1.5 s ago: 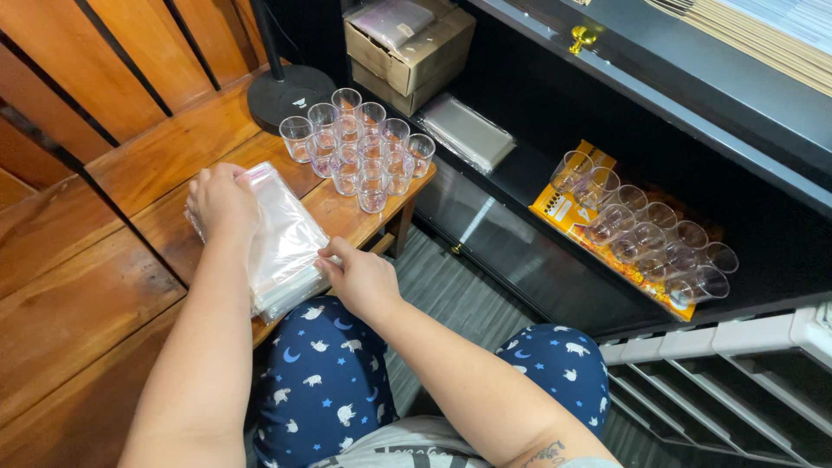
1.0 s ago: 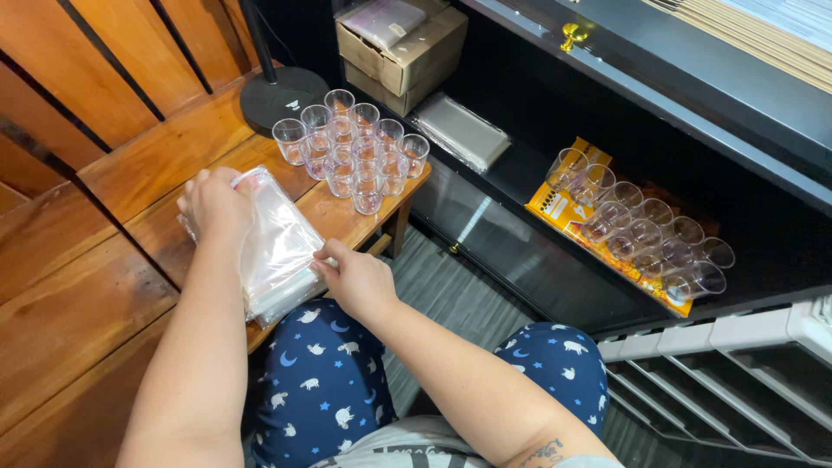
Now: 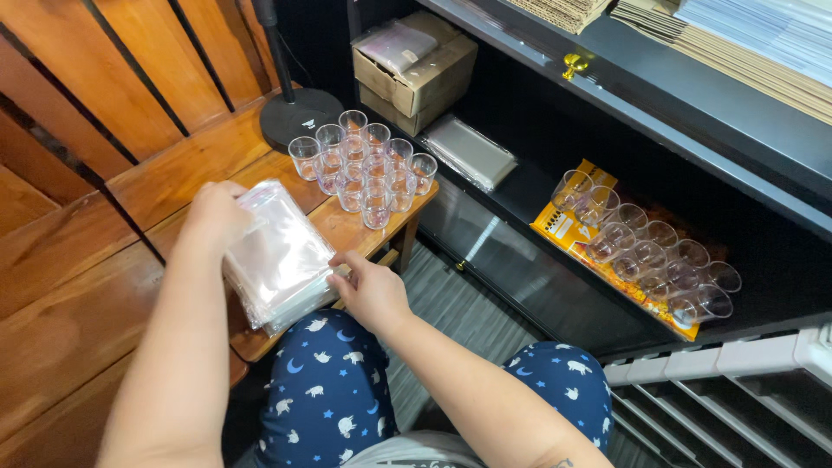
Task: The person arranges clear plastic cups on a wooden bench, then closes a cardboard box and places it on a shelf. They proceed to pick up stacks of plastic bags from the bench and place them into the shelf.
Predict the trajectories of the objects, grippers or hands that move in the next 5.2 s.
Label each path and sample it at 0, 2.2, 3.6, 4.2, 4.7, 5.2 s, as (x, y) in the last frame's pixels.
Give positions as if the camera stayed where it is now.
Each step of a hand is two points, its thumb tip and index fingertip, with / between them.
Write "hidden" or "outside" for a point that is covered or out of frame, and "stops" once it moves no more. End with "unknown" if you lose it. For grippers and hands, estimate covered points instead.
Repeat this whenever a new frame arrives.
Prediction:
pack of clear plastic bags with pink strip and small label: (276, 247) (139, 266) (508, 141) (475, 142) stops
left hand: (245, 213)/(247, 197) (66, 273)/(62, 275) (481, 142)/(465, 140) (455, 143)/(446, 137) (431, 144)/(430, 143) (457, 161)/(437, 154)
right hand: (334, 278)/(334, 266) (383, 265)/(375, 257) (525, 182)/(542, 167) (493, 172)/(507, 169) (491, 172)/(505, 176) (490, 172)/(503, 175)

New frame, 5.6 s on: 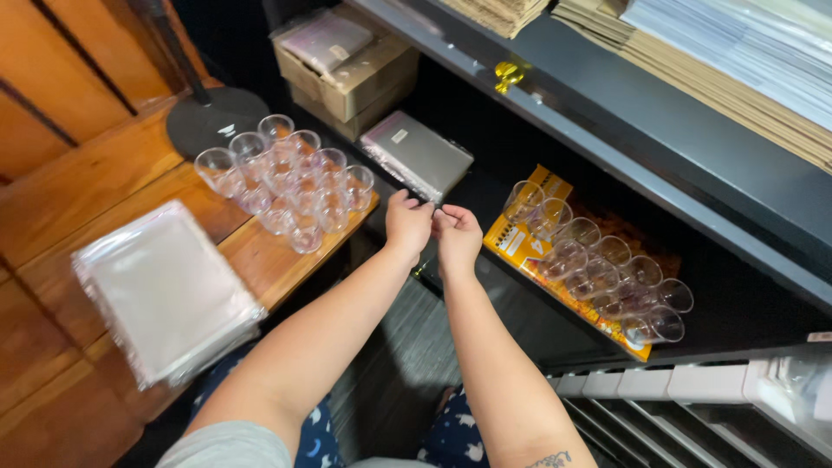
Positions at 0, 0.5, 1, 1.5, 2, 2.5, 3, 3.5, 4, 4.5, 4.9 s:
pack of clear plastic bags with pink strip, unlabeled: (166, 290) (166, 290) (166, 290) (176, 295) (195, 285) (198, 285) (192, 278) (255, 212) (423, 168) (443, 148) (430, 140)
left hand: (433, 205)/(404, 193) (263, 227)/(261, 213) (135, 269)/(94, 251) (112, 261)/(95, 263) (123, 274)/(110, 266) (128, 287)/(113, 279) (113, 280)/(104, 271) (182, 211)/(163, 191) (396, 166)/(375, 146) (425, 166)/(402, 154) (411, 160)/(393, 147)
right hand: (438, 210)/(443, 207) (346, 248)/(352, 241) (251, 309)/(273, 297) (244, 315)/(264, 304) (260, 303)/(281, 293) (236, 340)/(263, 313) (256, 325)/(274, 308) (322, 267)/(333, 247) (452, 218)/(469, 203) (470, 192)/(482, 178) (459, 185)/(474, 173)

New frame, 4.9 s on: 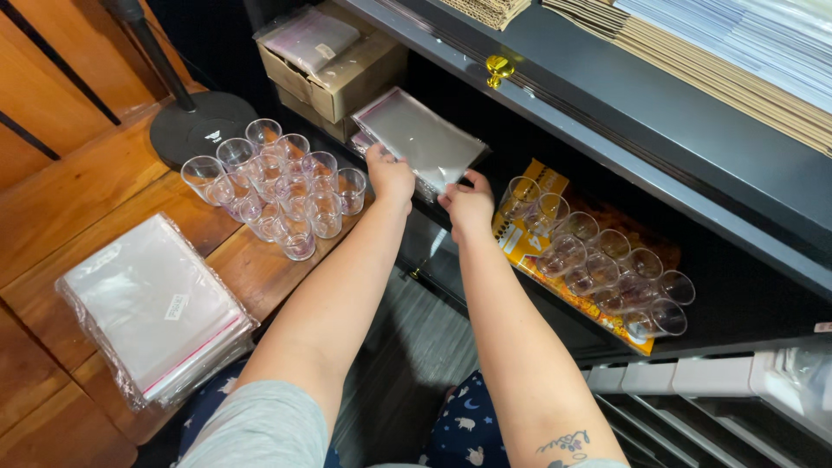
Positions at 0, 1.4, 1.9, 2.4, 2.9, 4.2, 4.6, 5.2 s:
pack of clear plastic bags with pink strip, unlabeled: (419, 138) (409, 145) stops
pack of clear plastic bags with red strip and small label: (153, 306) (153, 306) (153, 306) (153, 306) (153, 306) (170, 312) stops
left hand: (399, 160)/(379, 147) (416, 168)/(383, 166) (422, 228)/(413, 225) (229, 261)/(228, 244) (104, 270)/(74, 256) (96, 312)/(81, 303) (106, 316)/(85, 305) (107, 320)/(85, 309)
right hand: (452, 184)/(467, 171) (434, 196)/(450, 189) (413, 242)/(410, 241) (292, 304)/(295, 299) (230, 339)/(233, 339) (225, 344)/(263, 316) (216, 355)/(239, 349) (213, 363)/(234, 351)

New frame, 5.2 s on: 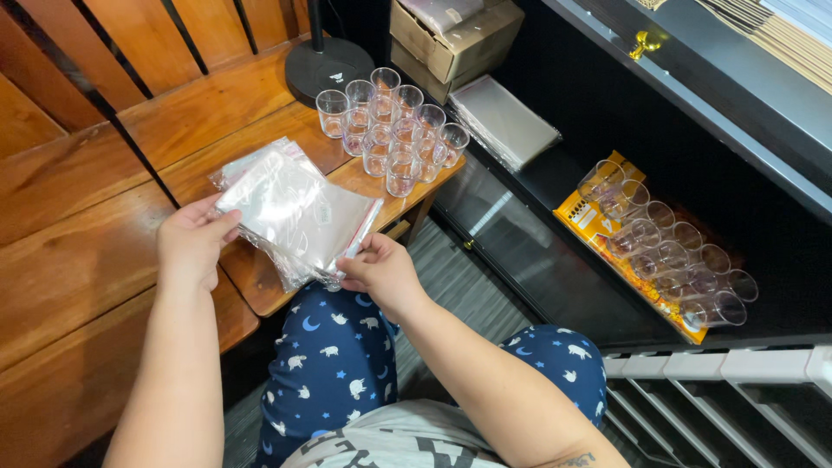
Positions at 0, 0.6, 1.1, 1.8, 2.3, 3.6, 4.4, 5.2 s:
pack of clear plastic bags with red strip and small label: (299, 214) (422, 136) (541, 104) (526, 103) (503, 112) stops
pack of clear plastic bags with wide pink strip and label: (254, 162) (254, 162) (254, 162) (254, 162) (254, 162) (254, 162) (254, 162) (301, 194)
left hand: (241, 212)/(221, 200) (351, 150)/(333, 129) (500, 78)/(497, 83) (515, 117)/(484, 98) (494, 121)/(466, 107) (549, 132)/(515, 125) (275, 175)/(264, 156) (254, 184)/(242, 179)
right hand: (335, 260)/(351, 255) (469, 198)/(481, 188) (568, 165)/(579, 158) (542, 152)/(553, 144) (528, 150)/(545, 145) (535, 155)/(546, 152) (385, 215)/(390, 210) (355, 224)/(365, 216)

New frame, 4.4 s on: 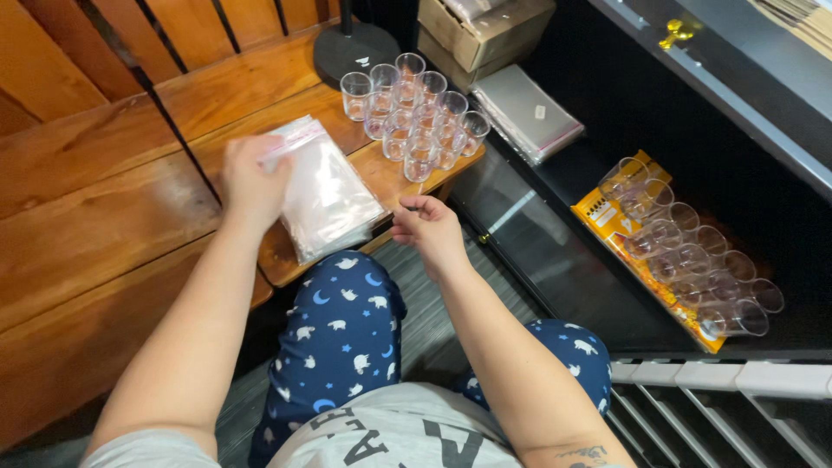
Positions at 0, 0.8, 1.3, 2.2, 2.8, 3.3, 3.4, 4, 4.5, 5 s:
pack of clear plastic bags with wide pink strip and label: (322, 189) (313, 182) (320, 184) (352, 139) (484, 112) (578, 112) (578, 105) (552, 95) (543, 101) (542, 102)
left hand: (289, 161)/(279, 141) (268, 169)/(257, 164) (286, 167)/(268, 150) (318, 139)/(300, 125) (450, 123)/(437, 110) (541, 125)/(530, 113) (544, 118)/(531, 107) (521, 105)/(512, 96) (537, 121)/(506, 102) (541, 127)/(507, 112)
right hand: (396, 209)/(402, 204) (365, 216)/(376, 209) (387, 206)/(390, 199) (393, 209)/(407, 196) (509, 183)/(526, 170) (585, 172)/(604, 161) (589, 162)/(606, 150) (566, 139)/(581, 133) (559, 149)/(576, 145) (558, 147)/(567, 141)

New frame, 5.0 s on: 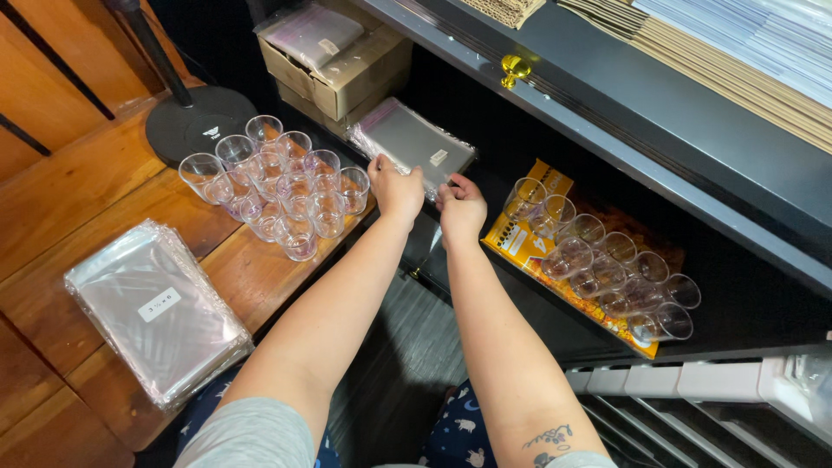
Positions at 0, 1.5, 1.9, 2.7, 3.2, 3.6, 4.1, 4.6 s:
pack of clear plastic bags with white strip and label: (157, 309) (157, 309) (157, 309) (165, 303) (160, 305) (170, 291) (175, 273) (313, 205)
left hand: (419, 170)/(382, 158) (94, 270)/(72, 256) (109, 278)/(86, 263) (112, 260)/(100, 254) (100, 267)/(93, 265) (96, 257)/(97, 256) (80, 246)/(81, 242) (262, 202)/(251, 195)
right hand: (443, 185)/(451, 177) (242, 321)/(257, 306) (232, 333)/(245, 320) (222, 337)/(243, 326) (246, 310)/(250, 308) (257, 298)/(263, 295) (244, 321)/(250, 310) (386, 256)/(387, 242)

